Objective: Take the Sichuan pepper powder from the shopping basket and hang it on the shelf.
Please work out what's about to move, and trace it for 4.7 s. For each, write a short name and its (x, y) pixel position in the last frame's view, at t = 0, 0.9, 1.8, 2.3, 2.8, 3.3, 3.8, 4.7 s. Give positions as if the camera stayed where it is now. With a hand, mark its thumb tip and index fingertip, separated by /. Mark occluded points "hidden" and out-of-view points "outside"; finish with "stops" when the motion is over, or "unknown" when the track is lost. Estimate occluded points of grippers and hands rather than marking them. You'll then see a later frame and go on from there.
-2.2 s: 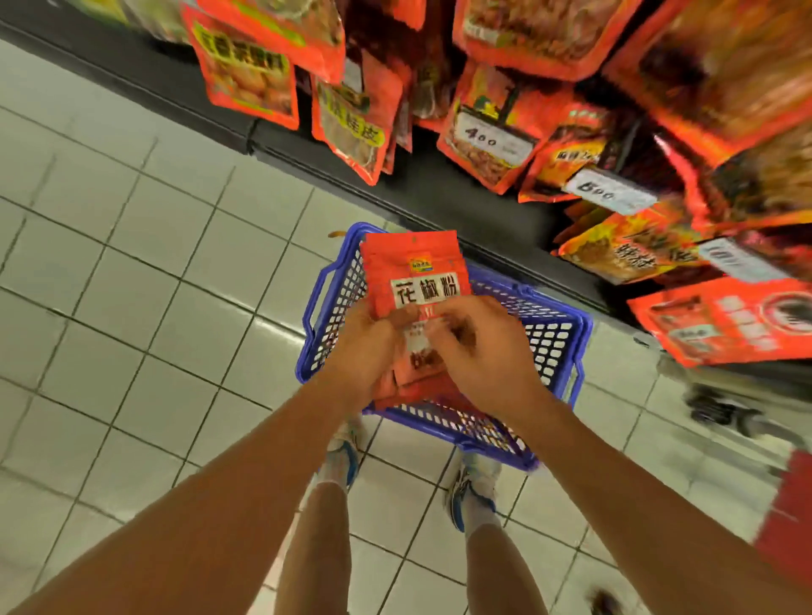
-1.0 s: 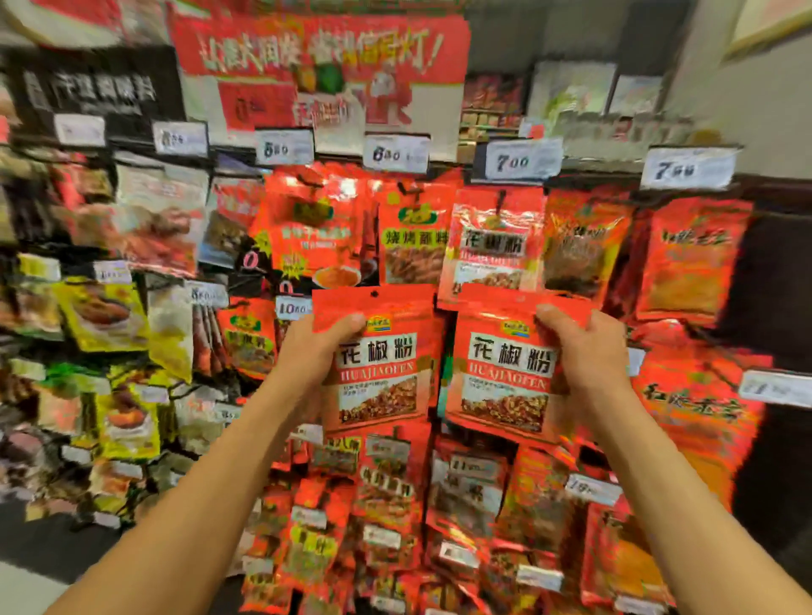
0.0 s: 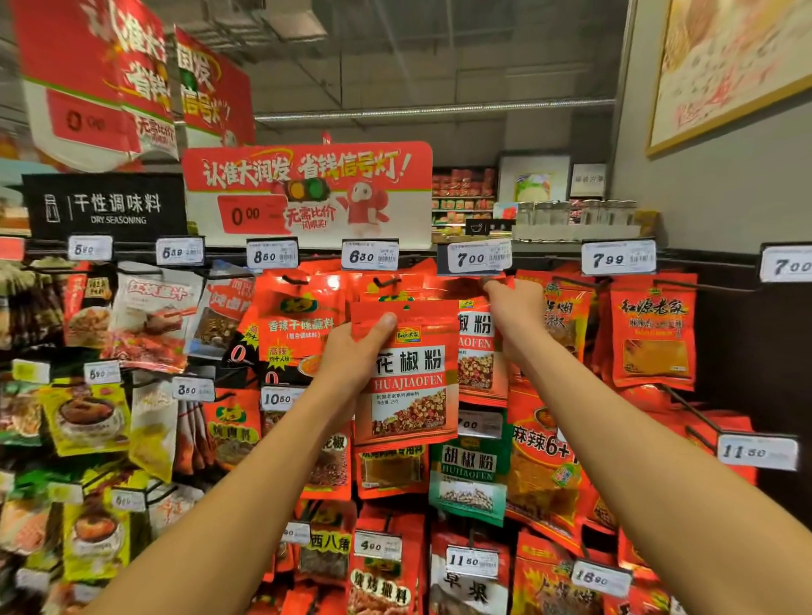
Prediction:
red Sichuan pepper powder packet: (406, 372) (462, 349) (461, 338) (462, 330) hidden hidden hidden hidden
left hand: (393, 314)/(391, 327) (446, 289)/(447, 300) (437, 285)/(435, 304) (397, 430)/(404, 436) outside outside outside outside
right hand: (481, 286)/(481, 296) (495, 286)/(495, 300) (513, 295)/(507, 318) (496, 435)/(494, 445) outside outside outside outside

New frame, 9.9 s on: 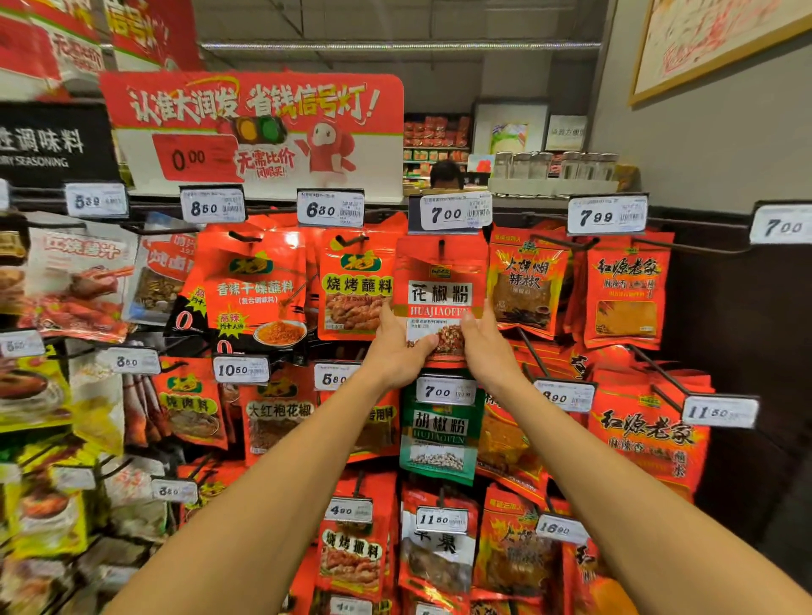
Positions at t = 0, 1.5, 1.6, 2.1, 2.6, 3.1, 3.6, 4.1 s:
left hand: (433, 337)/(385, 300) outside outside outside outside outside outside outside
right hand: (465, 309)/(485, 288) outside outside outside outside outside outside outside

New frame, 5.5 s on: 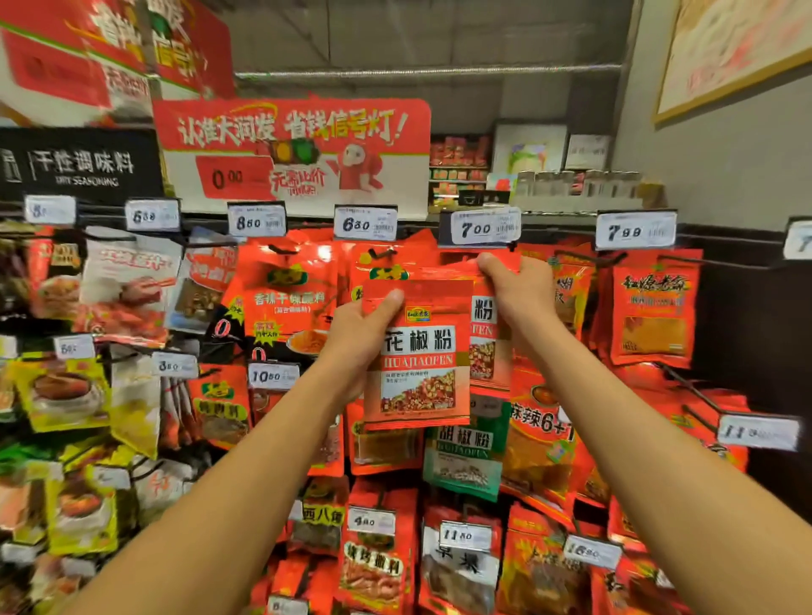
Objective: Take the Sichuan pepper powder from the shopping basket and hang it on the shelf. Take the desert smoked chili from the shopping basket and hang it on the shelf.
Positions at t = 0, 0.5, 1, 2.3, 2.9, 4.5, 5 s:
red Sichuan pepper powder packet: (419, 353) (426, 349) (433, 346) (462, 318) (462, 312) hidden hidden
left hand: (402, 294)/(404, 309) (413, 288)/(413, 302) (419, 286)/(421, 300) (455, 252)/(442, 273) (446, 360)/(422, 326) outside outside
right hand: (480, 254)/(479, 277) (487, 250)/(483, 260) (486, 252)/(486, 273) (502, 257)/(509, 286) (471, 332)/(511, 295) outside outside

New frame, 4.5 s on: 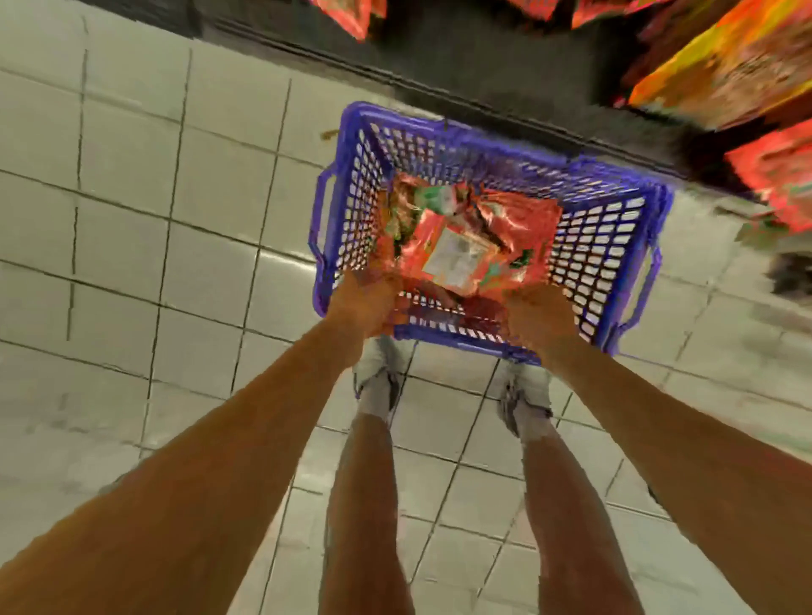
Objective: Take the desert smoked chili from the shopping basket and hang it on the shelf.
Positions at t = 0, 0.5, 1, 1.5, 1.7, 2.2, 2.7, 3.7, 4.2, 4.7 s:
red Sichuan pepper powder packet: (453, 257) (436, 252) (438, 252) (446, 251) (419, 273) (403, 260) (411, 266) (396, 277) (385, 298) (326, 189)
red and yellow smoked chili packet: hidden (485, 233) (485, 233) (485, 233) (485, 233) (485, 233) (485, 233) (467, 248) (447, 277) outside
left hand: (399, 287)/(400, 283) (374, 278)/(384, 281) (390, 281)/(398, 281) (400, 278)/(407, 283) (437, 265)/(433, 270) (406, 270)/(408, 257) (413, 276)/(417, 264) (399, 267)/(401, 271) (438, 280)/(438, 264) unknown
right hand: (504, 299)/(503, 310) (444, 286)/(451, 237) (453, 279)/(471, 243) (465, 267)/(477, 249) (431, 299)/(437, 296) (520, 278)/(531, 274) (508, 303)/(512, 303) (461, 252)/(472, 249) (462, 327)/(463, 289) unknown

